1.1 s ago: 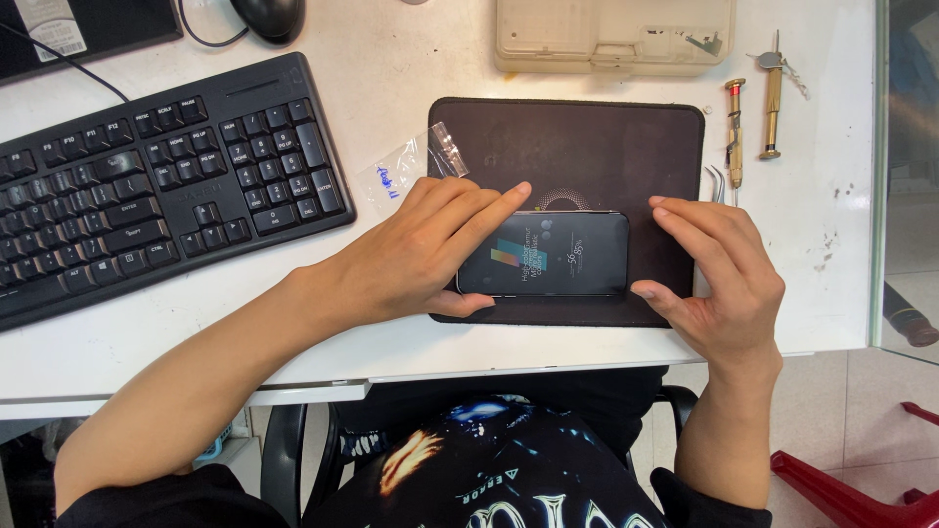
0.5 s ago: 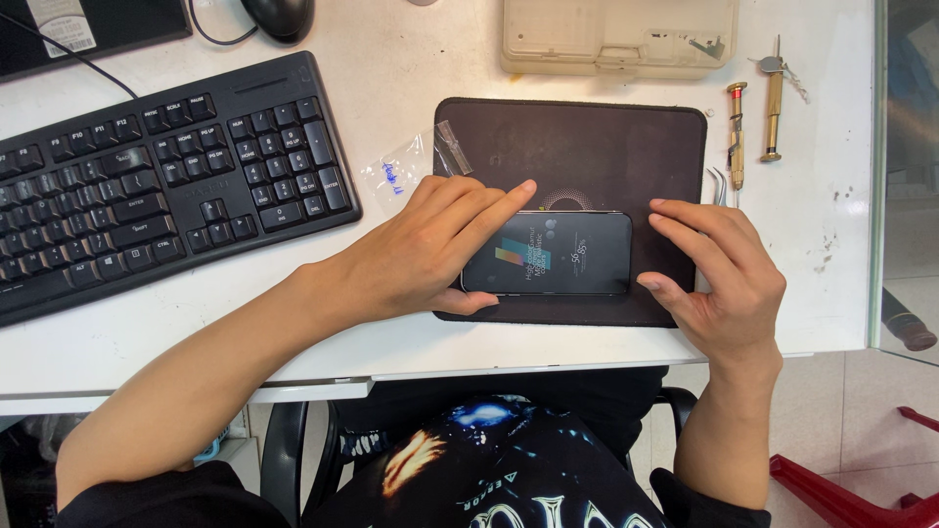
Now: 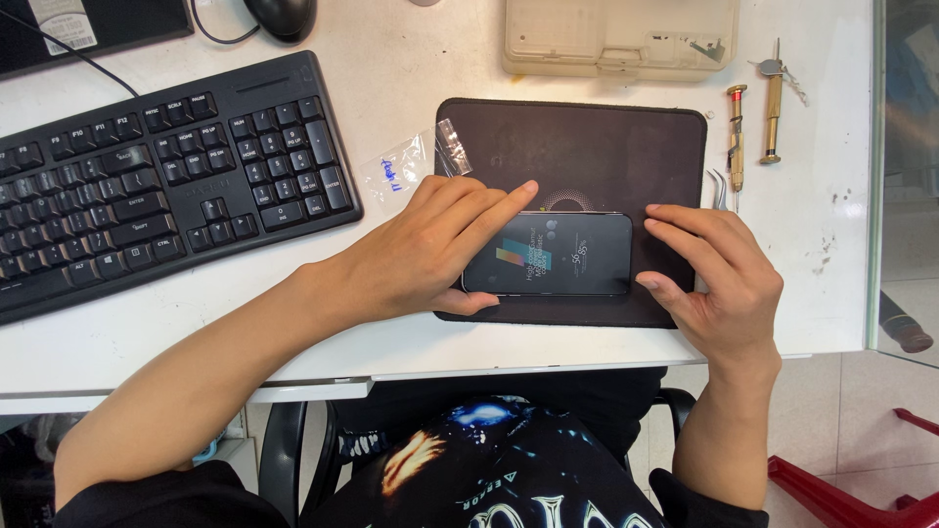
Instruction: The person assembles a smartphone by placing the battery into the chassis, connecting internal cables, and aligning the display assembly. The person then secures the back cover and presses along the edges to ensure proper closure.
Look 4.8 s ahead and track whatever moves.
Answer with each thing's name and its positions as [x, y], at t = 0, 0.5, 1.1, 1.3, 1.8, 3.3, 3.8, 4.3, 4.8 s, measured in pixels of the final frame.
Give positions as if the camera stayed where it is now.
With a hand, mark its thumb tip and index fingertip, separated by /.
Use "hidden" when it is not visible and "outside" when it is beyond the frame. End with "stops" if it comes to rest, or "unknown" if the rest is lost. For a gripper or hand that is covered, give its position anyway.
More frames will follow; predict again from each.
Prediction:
left hand: [489, 313]/[529, 192] [489, 314]/[530, 193] [489, 316]/[529, 194] [488, 316]/[530, 194] [488, 315]/[531, 195] [486, 316]/[526, 194] [485, 312]/[528, 194] [515, 379]/[581, 210] [526, 225]/[531, 64]

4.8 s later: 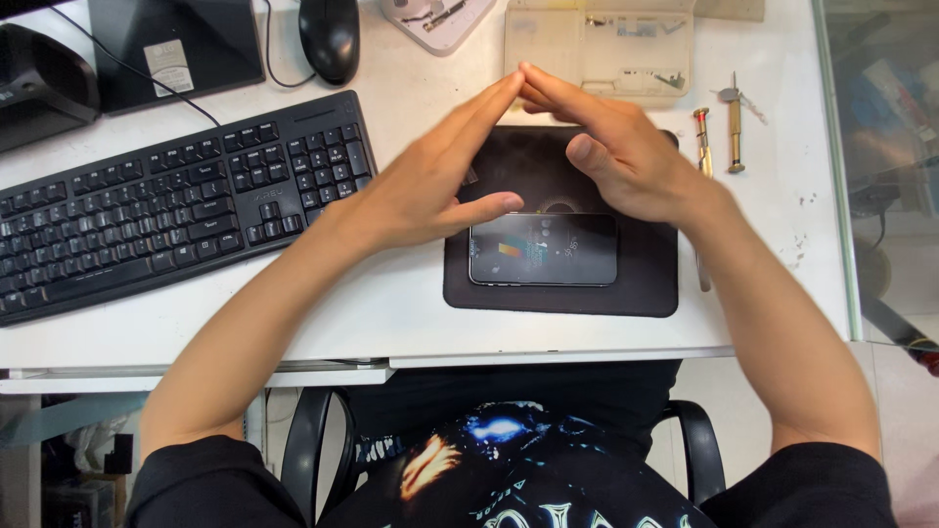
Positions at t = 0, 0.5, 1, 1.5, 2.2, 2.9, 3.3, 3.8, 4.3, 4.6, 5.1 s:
left hand: [517, 207]/[514, 81] [480, 194]/[433, 216] [443, 167]/[471, 149] [465, 177]/[486, 155] [473, 192]/[492, 171] [481, 220]/[499, 194] [485, 220]/[498, 205] [493, 247]/[501, 208] [485, 294]/[498, 204] stops
right hand: [576, 155]/[529, 62] [577, 151]/[596, 165] [640, 132]/[583, 116] [629, 134]/[580, 120] [580, 177]/[564, 172] [572, 179]/[562, 168] [567, 206]/[560, 193] [564, 236]/[545, 226] stops

